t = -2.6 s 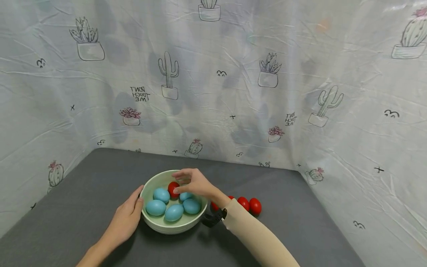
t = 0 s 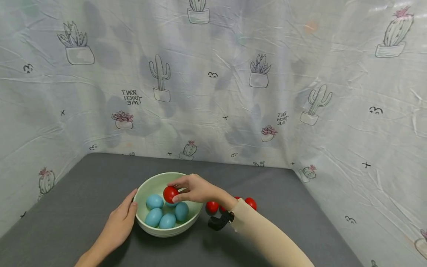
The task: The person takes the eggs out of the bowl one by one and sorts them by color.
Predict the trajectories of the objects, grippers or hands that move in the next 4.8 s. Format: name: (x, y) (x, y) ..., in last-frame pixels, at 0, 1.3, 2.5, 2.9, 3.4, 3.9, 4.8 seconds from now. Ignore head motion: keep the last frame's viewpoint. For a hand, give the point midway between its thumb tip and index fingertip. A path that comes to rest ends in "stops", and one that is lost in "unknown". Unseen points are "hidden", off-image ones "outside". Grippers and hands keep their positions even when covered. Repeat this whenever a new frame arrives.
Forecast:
red egg: (171, 194) (264, 194) (262, 206) stops
right hand: (168, 195) (263, 194) (262, 207) (262, 206) (264, 204) (267, 186) (164, 216)

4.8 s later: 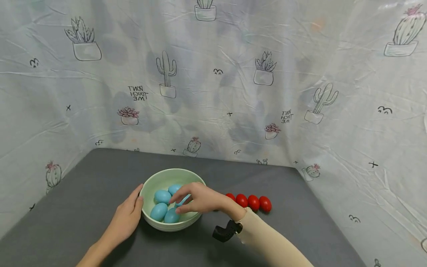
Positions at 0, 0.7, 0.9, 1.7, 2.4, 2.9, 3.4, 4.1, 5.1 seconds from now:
light blue egg: (171, 216) (170, 217) (166, 217) (166, 214) (175, 201) (212, 203) (225, 214) (219, 222) (218, 220)
right hand: (170, 211) (164, 218) (162, 219) (163, 215) (173, 202) (207, 203) (221, 215) (214, 224) (214, 223)

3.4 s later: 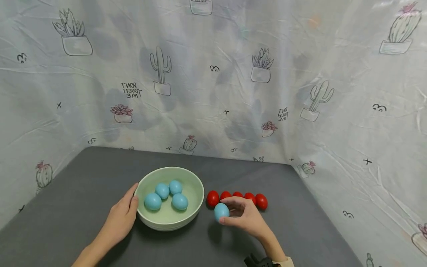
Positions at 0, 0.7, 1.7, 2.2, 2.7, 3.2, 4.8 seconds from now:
light blue egg: (222, 213) (216, 221) stops
light blue egg: (153, 202) (153, 202) (153, 202) (153, 202) (153, 202) (156, 202) (155, 215)
right hand: (218, 214) (211, 223) (211, 222) (215, 215) (176, 197) (152, 200) (148, 217)

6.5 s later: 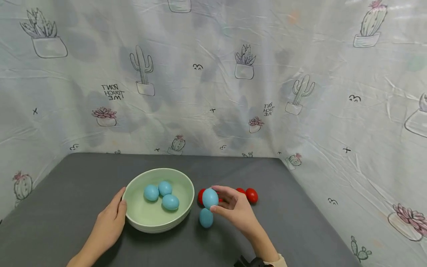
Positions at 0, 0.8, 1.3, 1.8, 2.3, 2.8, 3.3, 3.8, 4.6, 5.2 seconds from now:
light blue egg: (210, 199) (222, 209) (221, 214) stops
light blue egg: (171, 202) (171, 202) (171, 202) (171, 202) (171, 202) (171, 202) (171, 202) (171, 202) (170, 204) (152, 220)
right hand: (208, 199) (220, 209) (218, 214) (218, 217) (217, 216) (218, 216) (218, 206) (178, 197) (162, 202) (148, 220)

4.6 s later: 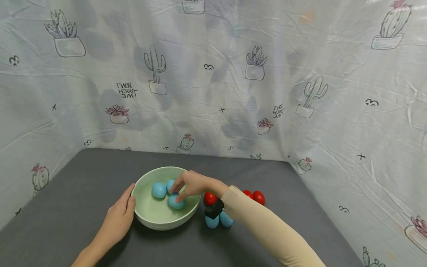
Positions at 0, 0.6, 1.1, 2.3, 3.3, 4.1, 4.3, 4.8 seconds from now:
light blue egg: (176, 202) (159, 216) (159, 215) (225, 185) (246, 197) (242, 212) stops
right hand: (169, 200) (155, 215) (156, 216) (225, 185) (246, 196) (239, 211) (237, 214) (242, 212)

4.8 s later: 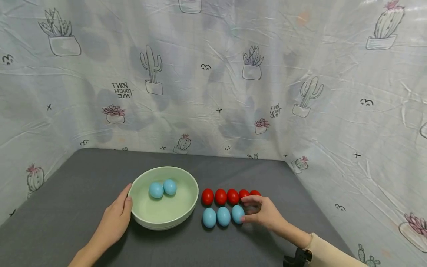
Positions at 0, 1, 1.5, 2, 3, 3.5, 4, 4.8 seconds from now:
light blue egg: (169, 187) (169, 187) (163, 193) (150, 214) (162, 202) (188, 193) (224, 212) (255, 208)
right hand: (239, 211) (168, 180) (162, 188) (154, 211) (157, 204) (184, 193) (219, 210) (252, 208)

